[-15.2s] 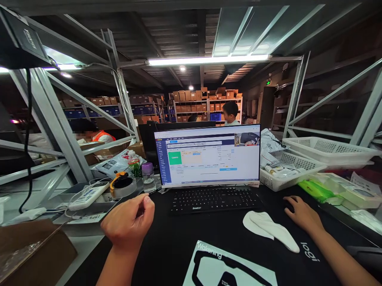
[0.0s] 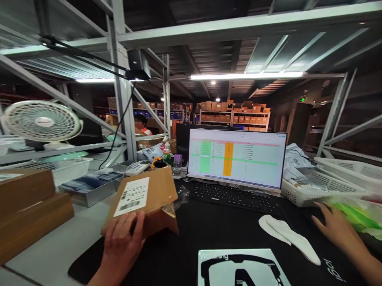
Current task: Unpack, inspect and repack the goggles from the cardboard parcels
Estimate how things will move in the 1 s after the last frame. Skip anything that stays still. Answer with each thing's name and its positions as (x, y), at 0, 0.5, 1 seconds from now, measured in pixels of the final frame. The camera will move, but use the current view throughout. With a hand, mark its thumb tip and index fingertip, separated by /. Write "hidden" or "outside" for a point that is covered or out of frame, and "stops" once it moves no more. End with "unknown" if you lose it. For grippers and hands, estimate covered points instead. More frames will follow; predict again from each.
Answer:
small cardboard parcel with white label: (143, 203) (151, 204) (173, 213)
left hand: (140, 225)/(139, 211) (145, 236)/(155, 225) (161, 253)/(177, 253)

